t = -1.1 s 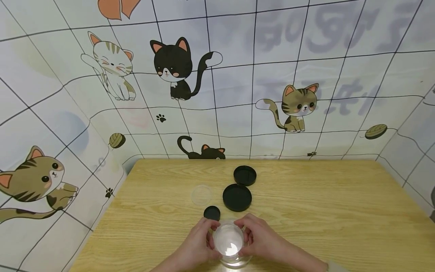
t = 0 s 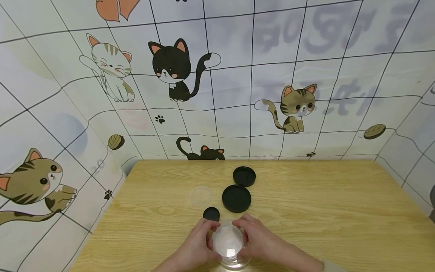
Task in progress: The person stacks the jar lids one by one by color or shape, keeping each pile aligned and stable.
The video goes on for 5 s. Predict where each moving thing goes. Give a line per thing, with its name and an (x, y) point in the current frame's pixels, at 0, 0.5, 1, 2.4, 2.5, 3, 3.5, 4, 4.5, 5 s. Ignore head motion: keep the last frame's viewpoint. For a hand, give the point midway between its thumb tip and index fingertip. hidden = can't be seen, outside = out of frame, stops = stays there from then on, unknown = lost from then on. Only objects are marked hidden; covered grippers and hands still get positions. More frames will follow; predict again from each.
small translucent plastic lid: (200, 196) (200, 196) (200, 196) (200, 196) (200, 196) (200, 196) (200, 197) (201, 196) (206, 198) (213, 209)
left hand: (224, 244) (222, 241) (209, 214) (191, 194) (192, 194) (195, 196) (196, 197) (198, 197) (201, 200) (209, 211)
right hand: (237, 242) (239, 239) (229, 214) (211, 191) (211, 191) (211, 192) (211, 195) (210, 196) (215, 198) (225, 209)

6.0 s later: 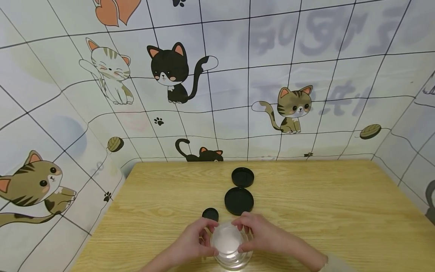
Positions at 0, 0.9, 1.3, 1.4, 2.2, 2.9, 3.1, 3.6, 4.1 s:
left hand: (222, 239) (222, 242) (221, 242) (221, 242) (221, 211) (225, 191) (226, 194) (227, 198) (230, 200)
right hand: (237, 239) (236, 242) (236, 242) (236, 241) (248, 210) (254, 196) (254, 197) (252, 201) (250, 203)

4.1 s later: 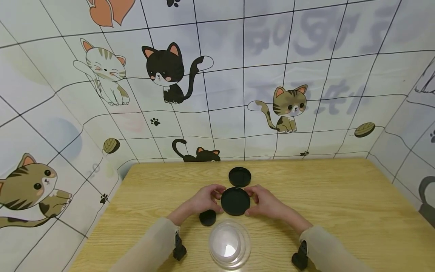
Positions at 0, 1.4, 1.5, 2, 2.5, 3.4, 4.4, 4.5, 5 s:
large black lid: (235, 201) (245, 206) (247, 208) (265, 225) (274, 231) (288, 242) stops
left hand: (227, 200) (235, 206) (237, 208) (254, 226) (265, 232) (279, 243) (283, 244) (283, 244) (281, 240)
right hand: (247, 202) (258, 208) (261, 210) (279, 225) (289, 230) (300, 241) (304, 242) (304, 241) (302, 227)

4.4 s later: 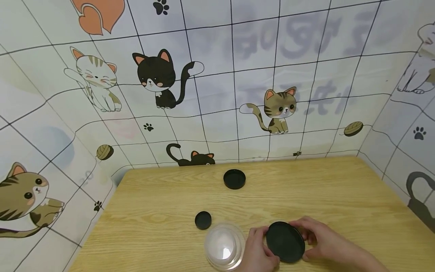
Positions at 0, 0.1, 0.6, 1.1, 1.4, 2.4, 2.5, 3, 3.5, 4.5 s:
large black lid: (285, 242) (285, 242) (279, 250) stops
medium black lid: (235, 179) (235, 179) (235, 179) (235, 179) (235, 179) (235, 179) (235, 179) (231, 179) (231, 179) (236, 188)
left hand: (277, 244) (277, 244) (275, 240) (247, 202) (236, 186) (226, 177) (226, 177) (227, 177) (228, 181) (231, 189)
right hand: (298, 240) (297, 240) (295, 226) (277, 194) (263, 182) (245, 178) (245, 178) (243, 179) (242, 180) (247, 189)

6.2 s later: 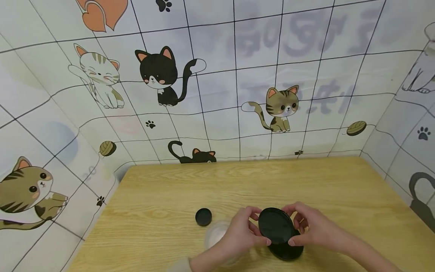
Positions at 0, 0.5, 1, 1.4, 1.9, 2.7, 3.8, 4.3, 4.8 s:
medium black lid: (276, 225) (278, 234) (281, 237) (282, 237) (281, 237) (277, 244) stops
left hand: (270, 228) (275, 236) (278, 240) (279, 241) (278, 241) (267, 222) (195, 205) (198, 208) (202, 212)
right hand: (287, 226) (291, 235) (293, 238) (293, 239) (293, 240) (285, 223) (218, 198) (214, 207) (211, 211)

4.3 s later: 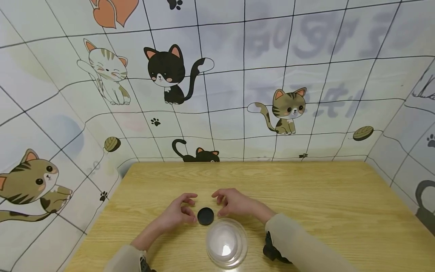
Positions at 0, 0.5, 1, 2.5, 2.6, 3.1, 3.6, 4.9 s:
small black lid: (205, 216) (206, 215) (206, 213) (253, 222) (257, 225) (275, 234) (280, 240) (279, 243)
left hand: (200, 208) (204, 212) (205, 214) (253, 222) (258, 226) (276, 236) (282, 242) (281, 245)
right hand: (217, 207) (214, 211) (213, 212) (261, 221) (266, 225) (284, 234) (291, 241) (288, 245)

